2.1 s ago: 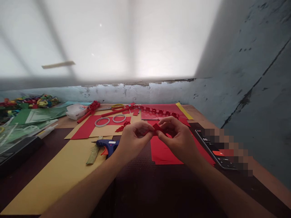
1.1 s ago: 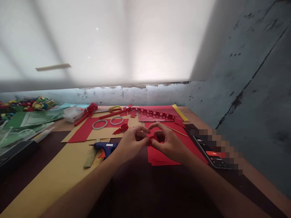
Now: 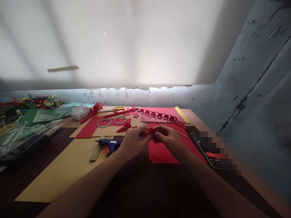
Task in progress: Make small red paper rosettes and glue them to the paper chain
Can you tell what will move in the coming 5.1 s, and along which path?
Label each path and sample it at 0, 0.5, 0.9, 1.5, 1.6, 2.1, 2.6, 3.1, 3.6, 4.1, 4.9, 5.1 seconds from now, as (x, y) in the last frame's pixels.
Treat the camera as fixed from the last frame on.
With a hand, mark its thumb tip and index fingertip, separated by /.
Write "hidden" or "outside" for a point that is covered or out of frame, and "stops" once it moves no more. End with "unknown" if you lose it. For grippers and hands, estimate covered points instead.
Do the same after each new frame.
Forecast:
left hand: (153, 134)/(154, 134) (152, 131)/(151, 134) (151, 131)/(150, 128) (147, 140)/(158, 131) (147, 140)/(159, 131) (152, 130)/(152, 130) (149, 128)/(149, 129) (149, 128)/(149, 127) (149, 128)/(150, 127) (149, 128)/(150, 127) (151, 131)/(152, 128) (151, 131)/(152, 128)
right hand: (152, 133)/(152, 132) (153, 136)/(154, 141) (153, 130)/(152, 134) (156, 129)/(154, 127) (157, 128)/(157, 125) (154, 129)/(155, 124) (153, 131)/(154, 125) (151, 134)/(153, 126) stops

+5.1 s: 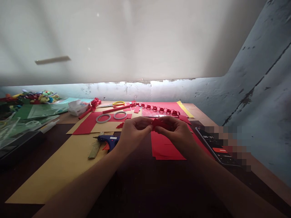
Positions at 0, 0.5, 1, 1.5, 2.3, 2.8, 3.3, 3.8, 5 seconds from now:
left hand: (155, 125)/(156, 122) (154, 123)/(154, 122) (155, 124)/(154, 123) (155, 123)/(154, 123) (153, 121)/(154, 125) (157, 126)/(157, 130) (157, 124)/(157, 128) (154, 123)/(156, 123) (156, 129)/(155, 123)
right hand: (155, 126)/(156, 121) (155, 128)/(156, 121) (154, 128)/(155, 121) (153, 129)/(154, 122) (154, 129)/(153, 123) (156, 126)/(157, 119) (154, 127)/(155, 120) (153, 132)/(151, 122) (155, 126)/(157, 124)

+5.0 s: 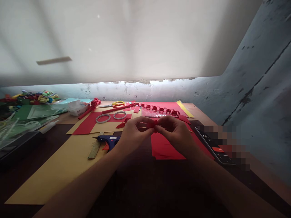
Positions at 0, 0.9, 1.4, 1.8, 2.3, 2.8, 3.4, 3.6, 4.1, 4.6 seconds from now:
left hand: (156, 129)/(155, 123) (157, 127)/(154, 118) (153, 122)/(151, 119) (154, 124)/(152, 120) (154, 122)/(154, 126) (156, 125)/(156, 126) (155, 125)/(154, 131) (155, 123)/(154, 130) (152, 122)/(152, 127) (156, 125)/(156, 128)
right hand: (154, 126)/(157, 123) (158, 122)/(158, 122) (155, 127)/(154, 120) (155, 127)/(153, 127) (155, 126)/(154, 128) (155, 124)/(155, 128) (155, 125)/(155, 127) (154, 127)/(154, 129) (153, 128)/(152, 129) (155, 127)/(155, 129)

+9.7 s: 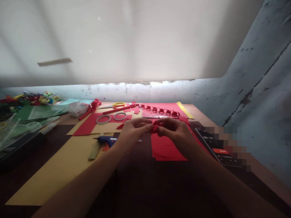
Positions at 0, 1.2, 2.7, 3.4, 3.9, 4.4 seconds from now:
left hand: (155, 124)/(153, 122) (158, 128)/(155, 123) (156, 125)/(155, 132) (157, 125)/(159, 132) (157, 127)/(158, 135) (159, 129)/(158, 133)

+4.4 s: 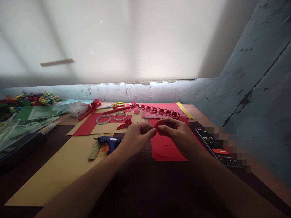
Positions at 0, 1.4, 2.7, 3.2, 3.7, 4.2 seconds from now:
left hand: (159, 130)/(158, 133) (157, 128)/(158, 128) (155, 126)/(147, 131) (158, 130)/(155, 128) stops

